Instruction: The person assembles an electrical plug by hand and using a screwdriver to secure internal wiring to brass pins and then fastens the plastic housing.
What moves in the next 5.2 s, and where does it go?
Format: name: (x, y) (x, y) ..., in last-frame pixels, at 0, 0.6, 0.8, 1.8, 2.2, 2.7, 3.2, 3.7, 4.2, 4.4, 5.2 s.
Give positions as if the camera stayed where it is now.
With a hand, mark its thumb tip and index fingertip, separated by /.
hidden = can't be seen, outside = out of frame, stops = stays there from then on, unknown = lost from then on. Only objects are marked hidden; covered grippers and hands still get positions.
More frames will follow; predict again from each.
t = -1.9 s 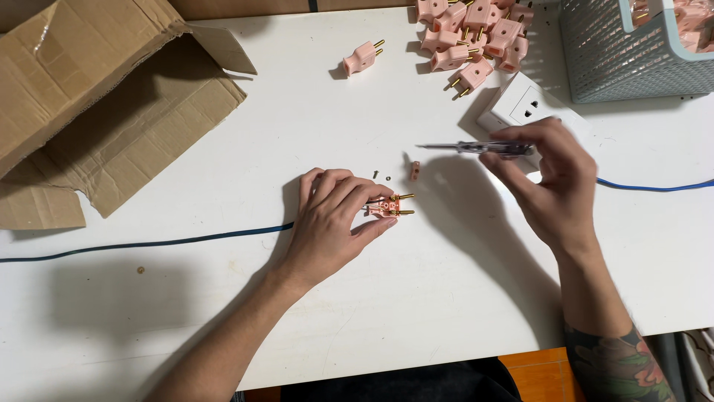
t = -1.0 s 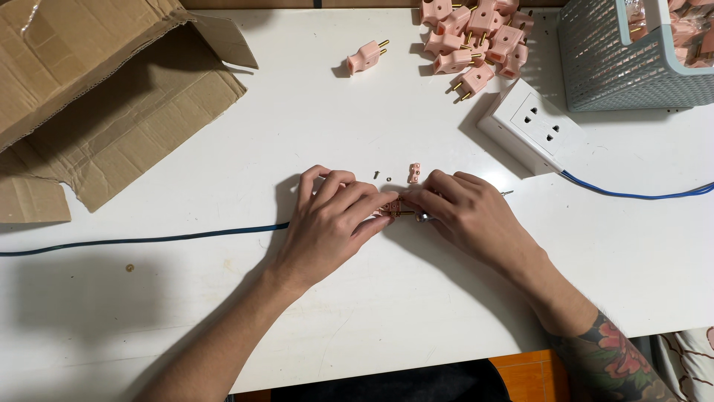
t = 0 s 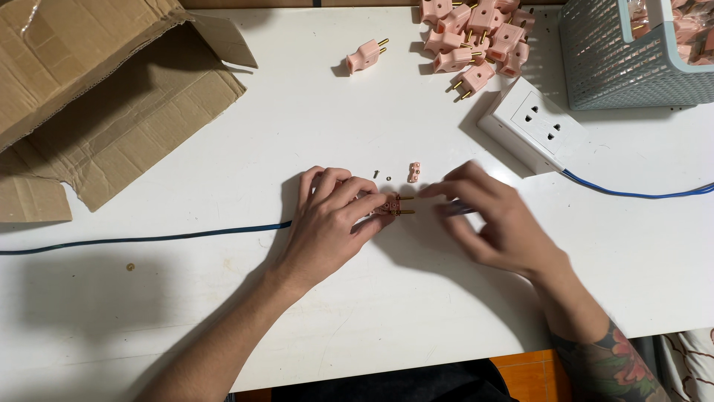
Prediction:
clear-handled tester screwdriver: (457, 208) (443, 203) (440, 204) (412, 211) (408, 213) (414, 208) (411, 210) (416, 206) (414, 208) (419, 209) (421, 205)
left hand: (388, 211)/(384, 203) (396, 212)/(393, 198) (395, 212)/(394, 196) (395, 216)/(391, 201) (394, 218)/(391, 201) (394, 215)/(393, 200) (392, 216)/(393, 181) (393, 217)/(392, 176) stops
right hand: (436, 213)/(423, 200) (437, 214)/(437, 196) (436, 215)/(434, 196) (403, 224)/(402, 210) (417, 231)/(401, 208) (412, 217)/(417, 205) (418, 214)/(404, 202) (415, 212)/(420, 201) (420, 212)/(409, 200) (410, 209)/(416, 194) (422, 210)/(416, 183)

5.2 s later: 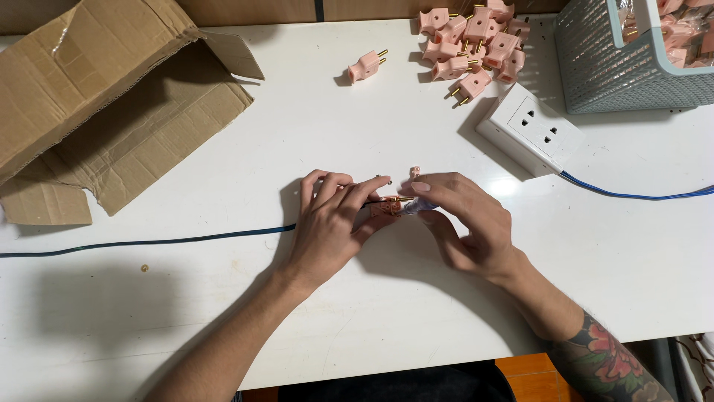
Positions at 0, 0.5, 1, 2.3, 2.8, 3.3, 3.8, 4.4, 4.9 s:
clear-handled tester screwdriver: (415, 205) (412, 209) (409, 209) (432, 179) (445, 182) (461, 186) (445, 194) (436, 201) (421, 202)
small pink clamp piece: (414, 173) (414, 173) (414, 173) (395, 207) (397, 208) hidden hidden hidden hidden
left hand: (385, 219)/(385, 180) (387, 217)/(386, 180) (392, 217)/(388, 180) (376, 207)/(374, 205) (398, 219)/(383, 197) (400, 209)/(391, 199) (400, 203)/(395, 192) (400, 205)/(393, 196) (400, 207)/(398, 195)
right hand: (417, 210)/(409, 184) (408, 221)/(411, 198) (409, 208)/(408, 197) (400, 219)/(401, 194) (437, 191)/(424, 175) (475, 196)/(460, 171) (458, 201)/(452, 182) (438, 211)/(452, 188) (430, 200)/(422, 190)

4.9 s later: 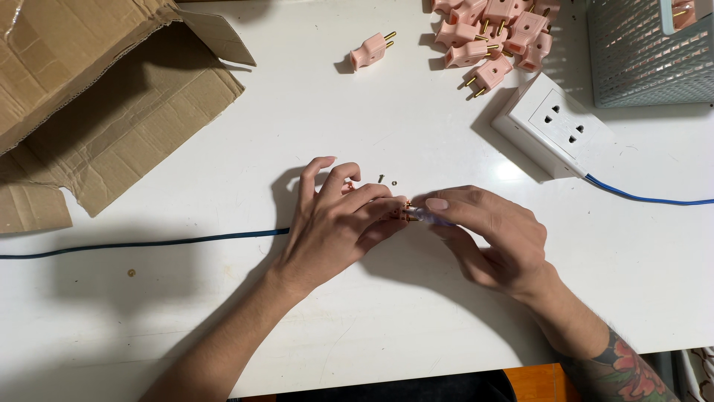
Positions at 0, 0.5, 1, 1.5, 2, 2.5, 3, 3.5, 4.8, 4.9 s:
clear-handled tester screwdriver: (431, 217) (421, 215) (427, 216) (417, 217) (428, 213) (499, 174) (432, 204) (449, 202) (440, 226) (440, 226)
pink plug cover: (348, 186) (348, 186) (348, 186) (348, 186) (348, 186) (348, 186) (345, 193) (347, 190) (397, 210) (399, 210)
left hand: (406, 214)/(405, 200) (405, 213)/(401, 201) (406, 214)/(400, 202) (406, 217)/(388, 209) (405, 214)/(401, 207) (355, 190)/(354, 154) (337, 194)/(332, 188) (346, 191)/(340, 187) (384, 222)/(379, 202) (385, 222)/(380, 200)
right hand: (440, 213)/(433, 204) (416, 224)/(425, 211) (427, 221)/(437, 201) (442, 235)/(422, 209) (426, 219)/(449, 212) (504, 175)/(525, 139) (412, 225)/(416, 197) (413, 217)/(418, 186) (406, 227)/(407, 200) (407, 227)/(409, 201)

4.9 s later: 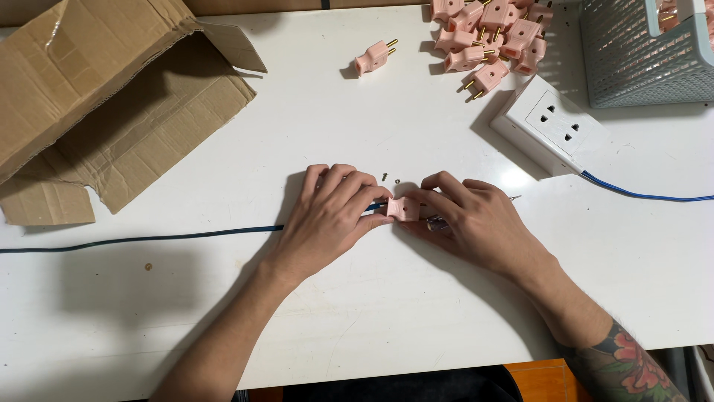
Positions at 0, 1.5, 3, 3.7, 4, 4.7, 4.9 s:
clear-handled tester screwdriver: (442, 221) (467, 237) (423, 191) (419, 182) (414, 181) (408, 210) (422, 200)
pink plug body with brass pins and cord: (402, 210) (397, 223) (376, 211) (383, 206) (351, 165) (372, 179) (380, 184)
pink plug cover: (403, 208) (395, 221) (378, 211) (388, 205) hidden hidden hidden
left hand: (389, 217)/(384, 196) (407, 237)/(404, 215) (391, 226)/(383, 191) (384, 211)/(381, 210) (349, 170)/(349, 172) (376, 186)/(377, 191) (383, 199)/(388, 190)
right hand: (410, 223)/(411, 197) (425, 227)/(417, 223) (389, 211)/(396, 200) (399, 180)/(395, 172) (398, 178)/(397, 174) (394, 191)/(389, 190) (391, 193)/(401, 181)

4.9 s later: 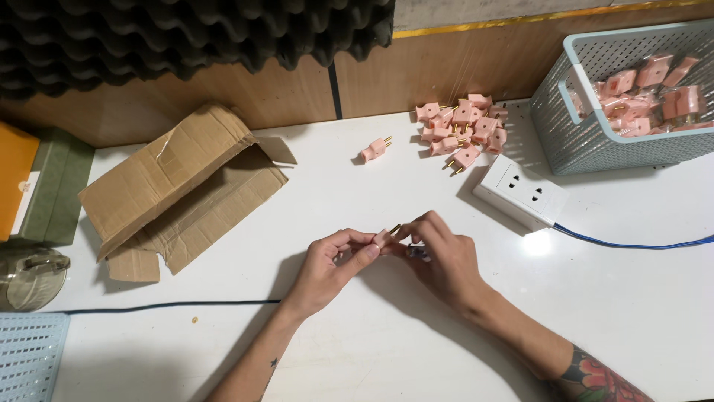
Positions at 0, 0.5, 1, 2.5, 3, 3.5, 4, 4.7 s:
clear-handled tester screwdriver: (417, 251) (452, 249) (406, 256) (408, 245) (416, 248) stops
pink plug body with brass pins and cord: (382, 238) (365, 226) (364, 223) (366, 239) (379, 250) (375, 251) (373, 249) (380, 253)
left hand: (383, 248)/(388, 243) (356, 225)/(369, 229) (353, 226)/(366, 229) (365, 252)/(353, 255) (378, 263)/(364, 255) (368, 260)/(368, 260) (366, 259)/(366, 261) (371, 255)/(374, 258)
right hand: (392, 247)/(398, 237) (437, 268)/(438, 238) (420, 294)/(419, 267) (411, 256)/(404, 239) (417, 254)/(417, 248) (421, 249)/(412, 247) (409, 266)/(410, 234) (410, 261)/(404, 242)

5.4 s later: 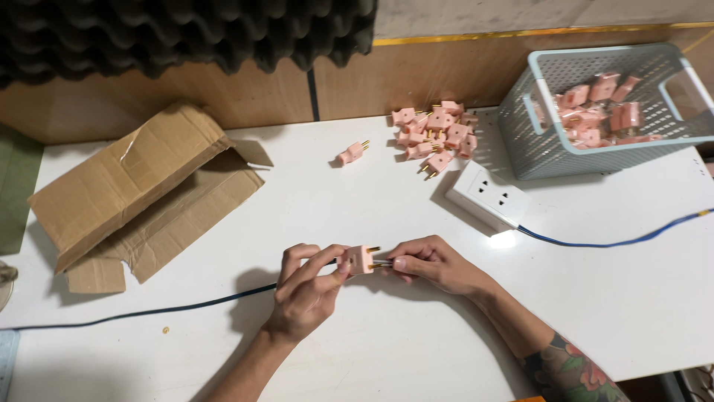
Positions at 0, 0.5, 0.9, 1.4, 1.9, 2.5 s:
clear-handled tester screwdriver: (389, 262) (395, 211) (408, 214) stops
pink plug body with brass pins and cord: (356, 260) (378, 251) (371, 246) (365, 252) (398, 274) (381, 269)
white socket block with blue cord: (488, 195) (488, 195) (485, 195) (409, 257) (402, 268) (395, 271)
left hand: (340, 264)/(344, 271) (369, 263)/(369, 258) (359, 256)/(369, 246) (346, 252)/(371, 252) (393, 266)/(394, 279) (373, 261)/(378, 274)
right hand: (393, 261)/(383, 276) (409, 220)/(395, 202) (472, 221)/(501, 170) (412, 289)/(413, 228) (397, 298)/(394, 244) (391, 298)/(388, 251)

